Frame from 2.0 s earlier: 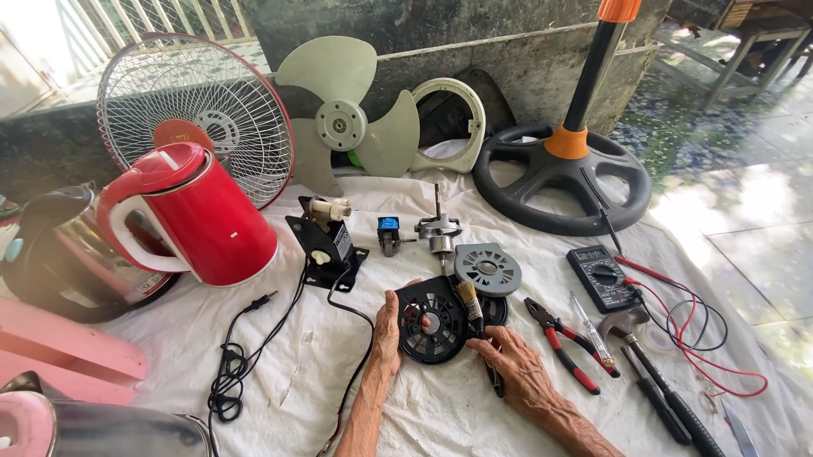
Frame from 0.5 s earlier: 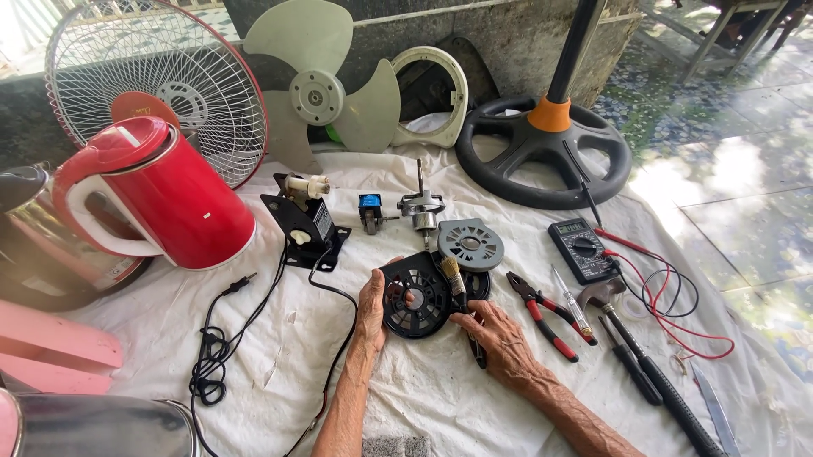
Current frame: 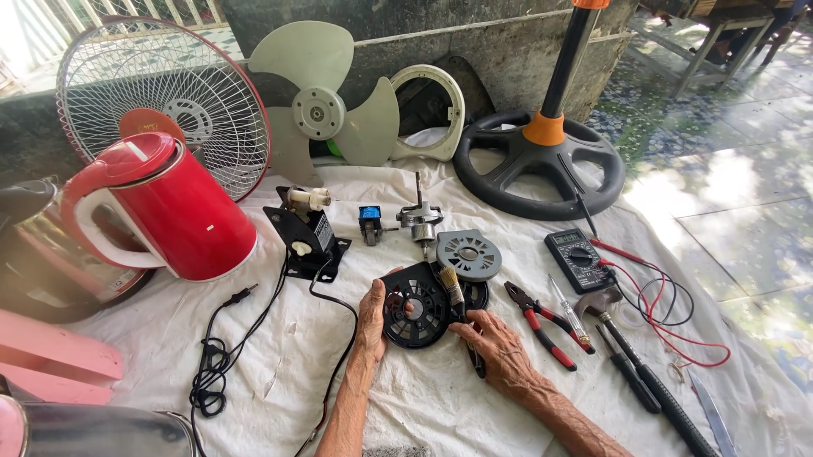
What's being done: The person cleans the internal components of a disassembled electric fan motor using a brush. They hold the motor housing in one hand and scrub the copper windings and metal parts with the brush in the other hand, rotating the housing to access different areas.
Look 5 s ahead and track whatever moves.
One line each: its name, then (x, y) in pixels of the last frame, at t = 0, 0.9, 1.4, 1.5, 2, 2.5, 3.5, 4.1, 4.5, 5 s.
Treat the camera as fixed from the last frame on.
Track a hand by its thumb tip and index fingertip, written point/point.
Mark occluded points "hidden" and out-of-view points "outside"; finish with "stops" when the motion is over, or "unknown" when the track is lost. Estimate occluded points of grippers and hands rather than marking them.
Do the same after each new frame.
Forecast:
small paintbrush with black handle: (462, 317) (462, 317) (462, 318) (461, 318) (464, 323) (464, 323) (442, 319) (444, 307) (451, 316) (451, 322)
right hand: (478, 342)/(453, 325) (473, 341)/(452, 326) (478, 346)/(452, 326) (477, 344)/(452, 325) (467, 343)/(452, 325) (463, 345)/(452, 326) (446, 335)/(430, 314) (440, 315)/(432, 305) (443, 318)/(437, 315) (448, 325)/(438, 326)

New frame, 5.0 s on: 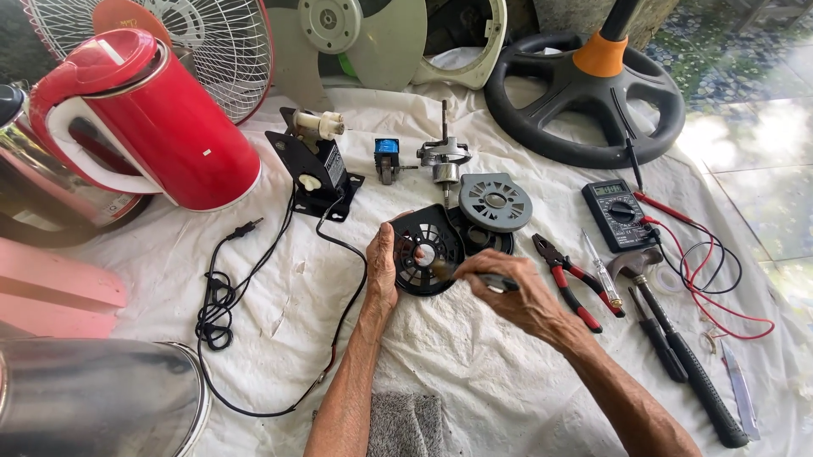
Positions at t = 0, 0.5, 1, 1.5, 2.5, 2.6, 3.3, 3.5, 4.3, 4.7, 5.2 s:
small paintbrush with black handle: (475, 277) (447, 307) (470, 321) (502, 281) (485, 287) (481, 288) (478, 297) (477, 300) (475, 308) stops
black vented motor cover: (424, 253) (424, 253) (421, 250) (437, 274) (459, 251) (458, 248) (454, 243) (452, 243) (429, 235) stops
left hand: (386, 221)/(408, 212) (380, 219)/(409, 214) (373, 222)/(406, 214) (394, 233)/(430, 229) (459, 294)/(470, 250) (455, 278)/(465, 255) (445, 259)/(452, 239) (440, 254)/(446, 238) (410, 238)/(410, 222) (404, 235)/(406, 220) (404, 234)/(408, 217)
right hand: (471, 279)/(460, 280) (443, 314)/(430, 309) (461, 331)/(451, 321) (482, 296)/(483, 272) (470, 301)/(467, 287) (469, 304)/(462, 286) (468, 308)/(458, 297) (467, 311)/(456, 301) (472, 315)/(457, 309) (466, 317)/(458, 309) (466, 318)/(458, 308)

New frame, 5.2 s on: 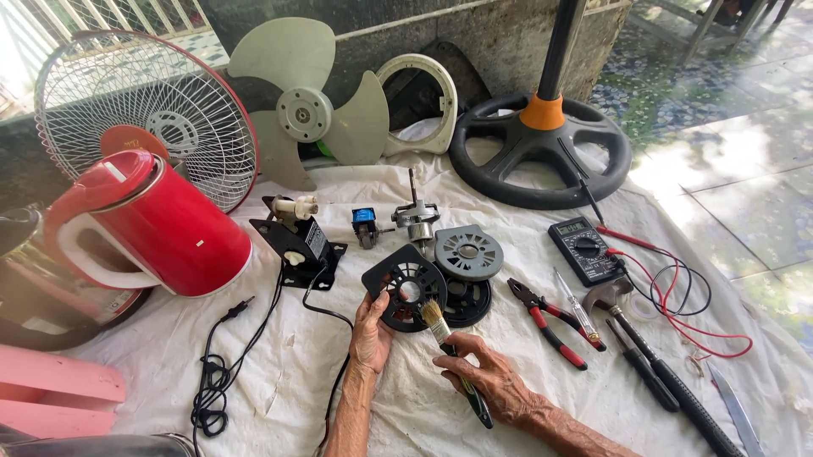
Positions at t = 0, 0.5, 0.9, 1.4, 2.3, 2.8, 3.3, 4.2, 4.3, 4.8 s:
small paintbrush with black handle: (455, 361) (455, 360) (454, 355) (472, 307) (436, 289) (444, 279) (452, 273) stops
left hand: (384, 293)/(388, 277) (389, 294)/(392, 280) (389, 294)/(391, 279) (399, 296)/(404, 288) (399, 296)/(398, 286) stops
right hand: (450, 369)/(438, 360) (448, 371)/(438, 358) (455, 367)/(439, 356) (462, 314)/(456, 306) (417, 286)/(421, 281) (428, 280)/(435, 278) (440, 271)/(441, 270) (436, 278)/(432, 277) (439, 280)/(433, 280) (436, 273)/(429, 274)

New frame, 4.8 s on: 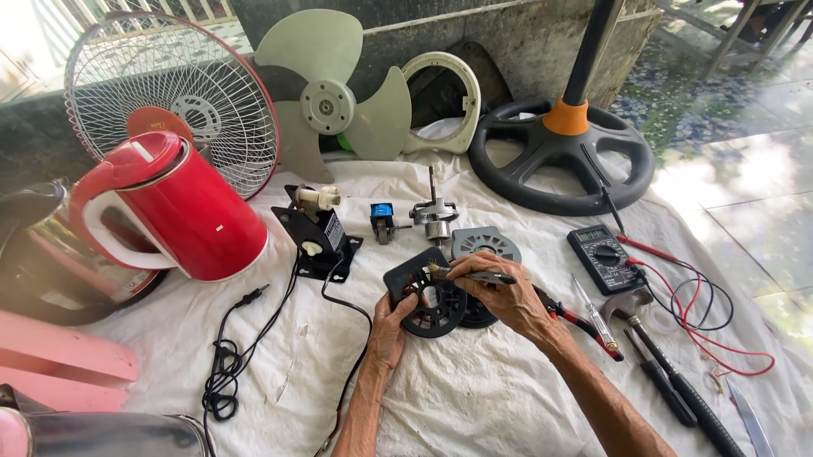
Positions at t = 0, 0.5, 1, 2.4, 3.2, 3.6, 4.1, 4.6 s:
small paintbrush with black handle: (471, 275) (463, 273) (458, 278) (447, 312) (460, 318) (466, 311) (461, 291) (449, 295)
black vented motor cover: (427, 294) (425, 297) (417, 292) (405, 288) (406, 288) (405, 291) stops
left hand: (413, 293)/(419, 280) (408, 291)/(409, 280) (402, 288)/(404, 275) (393, 283)/(396, 271) (392, 290)/(392, 279) (393, 289)/(391, 278) (397, 291)/(394, 281) (405, 292)/(402, 281)
right hand: (457, 273)/(449, 273) (468, 272)/(460, 268) (455, 280)/(446, 277) (438, 308)/(443, 320) (454, 320)/(455, 327) (462, 309)/(465, 320) (454, 282)/(457, 293) (444, 293)/(448, 304)

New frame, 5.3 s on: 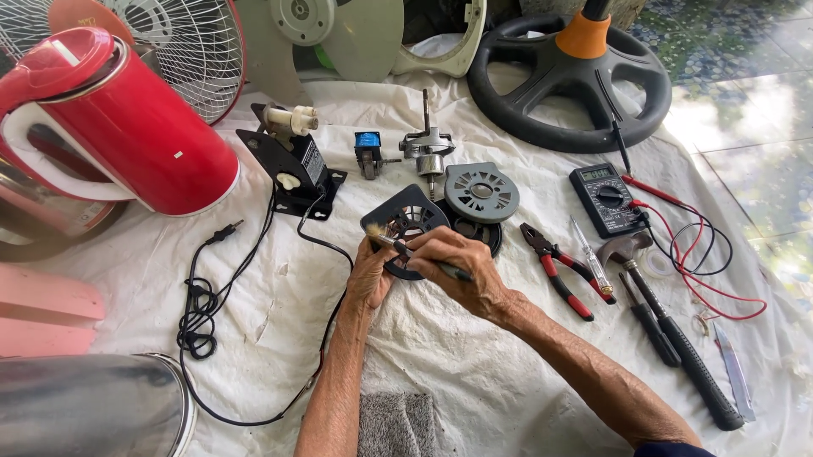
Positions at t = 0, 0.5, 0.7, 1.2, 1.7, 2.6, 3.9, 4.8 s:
small paintbrush with black handle: (418, 254) (434, 231) (481, 203) (534, 205) (549, 228) (546, 237) (455, 205) (469, 209)
black vented motor cover: (406, 232) (412, 238) (409, 235) (413, 236) (408, 236) (398, 240) (433, 274) (433, 274)
glossy black motor housing: (475, 232) (475, 232) (475, 232) (475, 232) (475, 232) (483, 227) (430, 234) (427, 228)
left hand: (402, 242)/(394, 226) (414, 241)/(405, 226) (405, 235)/(398, 222) (386, 229)/(365, 210) (382, 232)/(361, 204) (368, 242)/(364, 216) (408, 234)/(404, 211) (406, 233)/(402, 209)
right hand: (411, 263)/(412, 268) (424, 239)/(426, 244) (479, 208)/(477, 215) (493, 212)/(488, 211) (489, 227)/(488, 209) (490, 229)/(489, 224) (446, 206)/(446, 214) (459, 192)/(469, 212)

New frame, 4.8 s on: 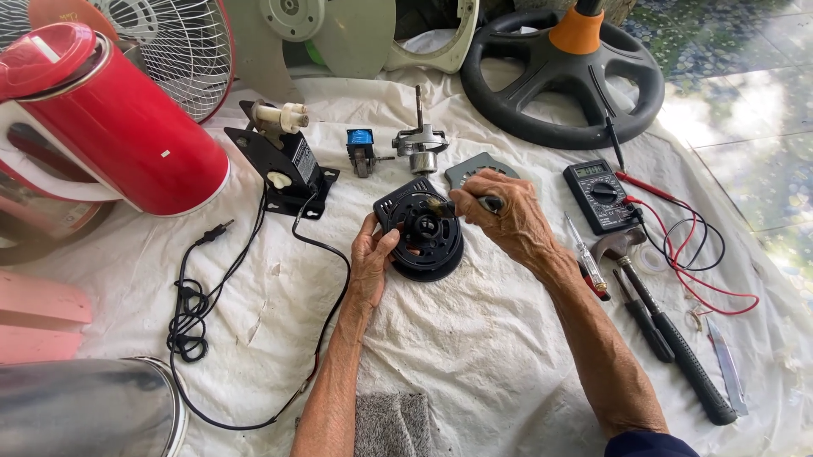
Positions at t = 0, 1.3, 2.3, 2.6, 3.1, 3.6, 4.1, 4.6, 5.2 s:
small paintbrush with black handle: (464, 206) (438, 241) (435, 222) (434, 222) (510, 178) (504, 194) (507, 197) (485, 230) (453, 240)
glossy black motor housing: (419, 226) (416, 225) (427, 235) (429, 238) (434, 234) (428, 233) (427, 237) (418, 212) (413, 219)
left hand: (400, 230)/(396, 207) (378, 222)/(387, 207) (414, 240)/(406, 213) (417, 238)/(408, 210) (401, 237)/(398, 210) (394, 234)/(388, 208) (394, 238)/(387, 213) (388, 227)/(383, 197) (408, 243)/(405, 209)
right hand: (453, 189)/(463, 209) (423, 228)/(432, 248) (427, 213)/(435, 232) (422, 216)/(432, 229) (511, 155)/(511, 180) (513, 185)/(498, 198) (502, 190)/(495, 202) (443, 219)/(450, 213) (417, 264)/(417, 256)

